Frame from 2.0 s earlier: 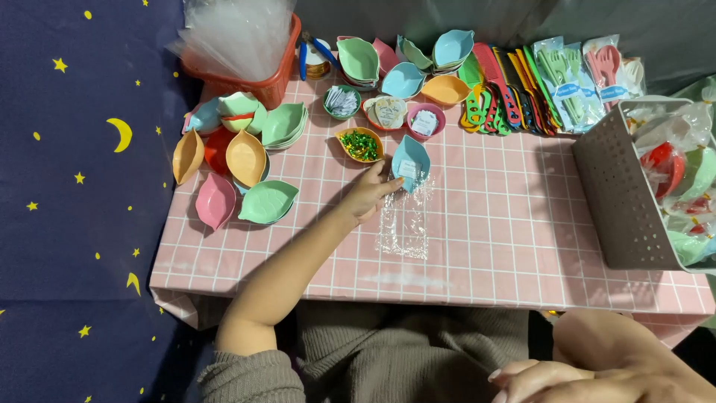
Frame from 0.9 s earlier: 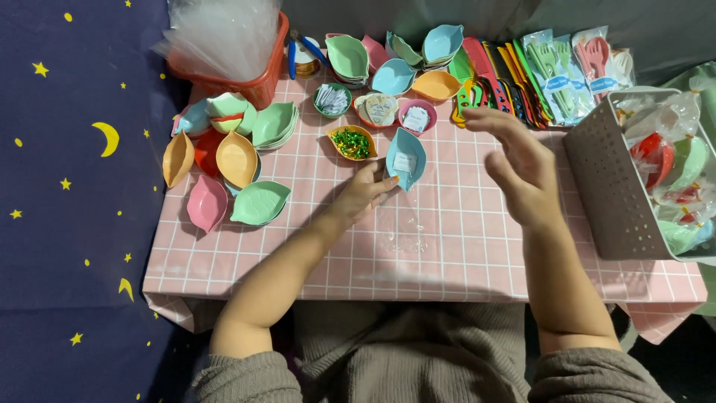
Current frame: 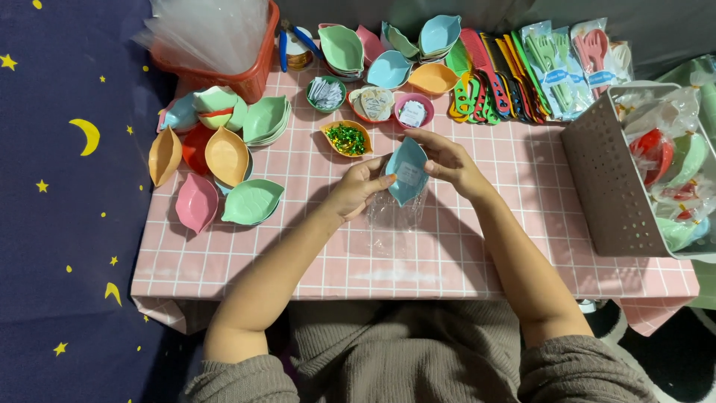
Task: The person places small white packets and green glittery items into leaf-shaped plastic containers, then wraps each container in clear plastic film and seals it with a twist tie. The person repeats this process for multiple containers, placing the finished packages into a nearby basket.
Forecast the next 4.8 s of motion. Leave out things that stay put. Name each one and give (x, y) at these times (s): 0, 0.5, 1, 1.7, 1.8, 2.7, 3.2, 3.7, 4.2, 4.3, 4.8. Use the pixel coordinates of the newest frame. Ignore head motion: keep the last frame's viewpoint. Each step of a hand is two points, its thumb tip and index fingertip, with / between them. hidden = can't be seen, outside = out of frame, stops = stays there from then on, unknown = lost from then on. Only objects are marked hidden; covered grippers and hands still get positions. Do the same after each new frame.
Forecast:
blue leaf-shaped dish with white packet: (406, 171) (400, 182) (396, 197) (382, 207) (383, 208) (384, 175) (386, 177) (396, 189) (393, 202) stops
clear plastic bag: (396, 213) (391, 211) (389, 207) (379, 208) (380, 209) (379, 182) (381, 184) (396, 191) (393, 202) stops
left hand: (401, 176)/(403, 156) (396, 168)/(397, 152) (389, 162)/(385, 159) (383, 158)/(378, 159) (383, 159)/(379, 159) (377, 148)/(380, 138) (375, 146)/(378, 139) (386, 158)/(388, 152) (392, 169)/(392, 168) (394, 170)/(393, 169) (397, 172)/(396, 172)
right hand: (422, 163)/(408, 132) (415, 183)/(408, 148) (404, 181)/(401, 161) (399, 178)/(407, 178) (398, 179)/(408, 179) (408, 170)/(420, 138) (400, 200)/(395, 175) (404, 165)/(401, 161) (396, 171)/(394, 170) (401, 169)/(397, 173) (401, 175)/(392, 169)

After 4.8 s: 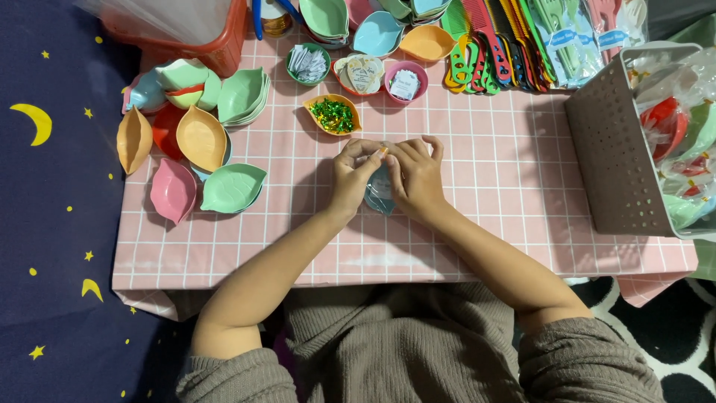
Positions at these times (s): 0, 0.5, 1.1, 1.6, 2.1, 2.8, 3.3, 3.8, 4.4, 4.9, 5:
clear plastic bag: (380, 188) (386, 183) (384, 185) (390, 185) (388, 184) (394, 189) (393, 198) (395, 175) (397, 149) (414, 137) (416, 137)
left hand: (386, 152)/(386, 152) (383, 149)/(384, 149) (384, 151)/(391, 150) (388, 154)/(387, 153) (381, 149)/(384, 148) (388, 151)/(390, 150) (381, 153)/(382, 149) (389, 153)/(386, 149) (358, 127)/(357, 129) (330, 121)/(332, 122) (332, 123)/(333, 121)
right hand: (390, 156)/(380, 149) (390, 149)/(383, 147) (390, 153)/(384, 150) (398, 151)/(390, 151) (395, 152)/(388, 152) (395, 152)/(391, 159) (384, 162)/(385, 159) (383, 166)/(389, 166) (397, 154)/(396, 162) (416, 141)/(415, 152) (415, 142)/(415, 152)

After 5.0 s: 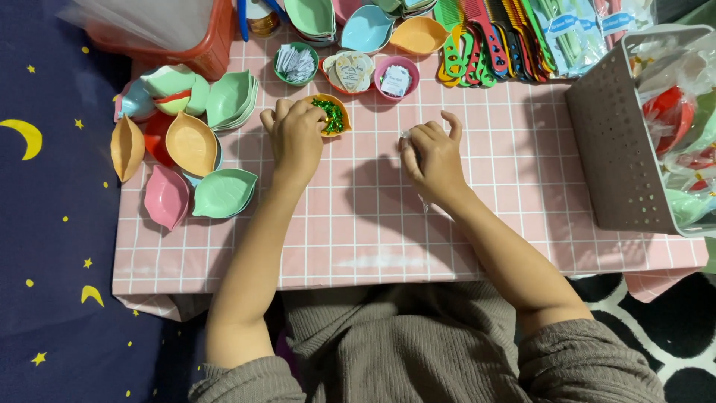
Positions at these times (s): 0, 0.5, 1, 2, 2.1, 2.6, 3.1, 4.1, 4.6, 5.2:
blue leaf-shaped dish with white packet: hidden hidden hidden hidden hidden hidden (405, 183) (397, 183) (396, 187) (384, 188)
clear plastic bag: (406, 137) (410, 135) (407, 135) (404, 138) (404, 138) (404, 139) (407, 185) (397, 183) (396, 186) (384, 185)
gold twist tie: hidden hidden hidden hidden hidden hidden (368, 134) (384, 150) stops
left hand: (324, 123)/(324, 121) (322, 123)/(320, 123) (326, 124)/(325, 121) (321, 124)/(318, 123) (320, 123)/(319, 122) (318, 108)/(317, 108) (367, 129)/(370, 125) (382, 150)/(389, 140) (388, 157)/(390, 140) (386, 154)/(385, 135)
right hand: (405, 142)/(406, 152) (408, 141)/(410, 151) (405, 142)/(406, 154) (402, 143)/(403, 156) (402, 144)/(404, 157) (402, 144)/(403, 157) (394, 148)/(377, 146) (383, 151)/(391, 140) (381, 155)/(392, 150) (382, 154)/(387, 138)

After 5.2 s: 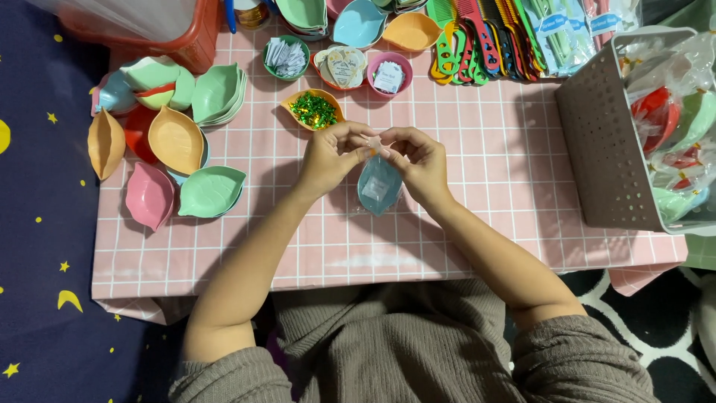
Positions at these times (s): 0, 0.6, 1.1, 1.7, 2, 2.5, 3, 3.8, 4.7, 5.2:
left hand: (380, 151)/(378, 131) (382, 150)/(386, 136) (372, 148)/(378, 149) (371, 148)/(376, 149) (374, 150)/(378, 150) (371, 147)/(375, 145) (372, 145)/(376, 142) (369, 141)/(360, 128) (368, 141)/(353, 129) (375, 142)/(354, 129)
right hand: (375, 151)/(381, 135) (375, 152)/(384, 147) (371, 156)/(379, 148) (378, 146)/(380, 144) (384, 144)/(385, 146) (382, 146)/(384, 145) (381, 148)/(385, 142) (379, 150)/(379, 141) (381, 154)/(371, 146) (383, 148)/(384, 140)

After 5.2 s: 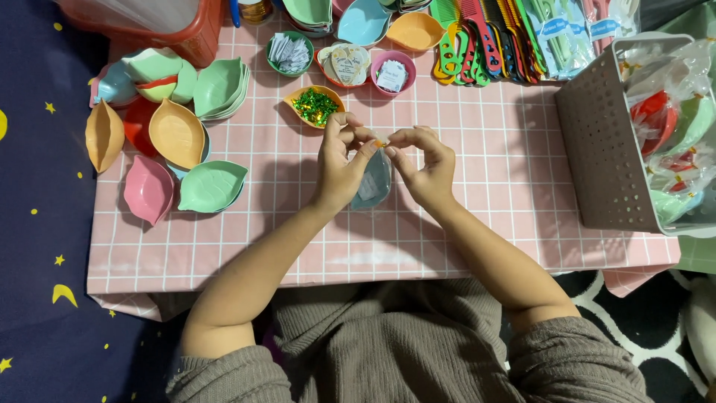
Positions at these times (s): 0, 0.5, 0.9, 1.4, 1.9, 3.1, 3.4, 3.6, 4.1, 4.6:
blue leaf-shaped dish with white packet: (373, 181) (370, 187) (371, 183) (377, 178) (386, 170) (376, 184) (380, 189) stops
clear plastic bag: (373, 181) (370, 187) (371, 183) (377, 178) (386, 170) (376, 184) (380, 187) stops
gold twist tie: (380, 143) (386, 155) (385, 146) (390, 145) (395, 139) (385, 148) (387, 150) (385, 152) (390, 152) (387, 147)
left hand: (379, 140)/(359, 127) (387, 153)/(371, 135) (384, 147)/(382, 137) (383, 148)/(386, 148) (401, 170)/(398, 147) (387, 146)/(383, 141) (387, 153)/(384, 146) (384, 155)/(383, 150) (391, 151)/(389, 151) (388, 147)/(391, 135)
right hand: (387, 146)/(389, 138) (384, 158)/(382, 150) (386, 150)/(389, 147) (387, 145)/(391, 142) (394, 137)/(397, 134) (382, 142)/(381, 136) (386, 142)/(385, 126) (383, 144)/(385, 126) (398, 139)/(413, 119) (397, 140)/(409, 125)

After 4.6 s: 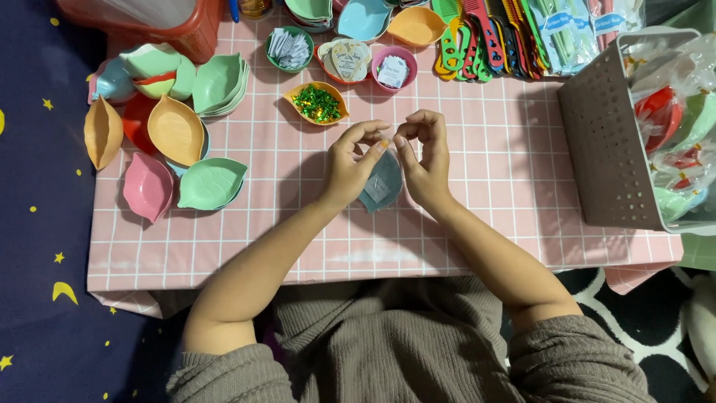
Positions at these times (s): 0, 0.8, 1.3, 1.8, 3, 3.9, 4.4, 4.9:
blue leaf-shaped dish with white packet: (381, 182) (388, 182) (387, 186) (379, 178) (382, 177) outside outside hidden
clear plastic bag: (381, 180) (388, 180) (387, 183) (379, 175) (382, 174) outside outside hidden
left hand: (388, 142)/(391, 130) (380, 134)/(382, 129) (381, 141)/(372, 122) (368, 135)/(359, 118) (378, 134)/(370, 115) (374, 135)/(379, 127) (379, 144)/(386, 134) (383, 149)/(388, 138)
right hand: (397, 135)/(410, 120) (385, 140)/(404, 118) (389, 140)/(406, 120) (383, 148)/(401, 118) (374, 151)/(385, 124) outside outside outside

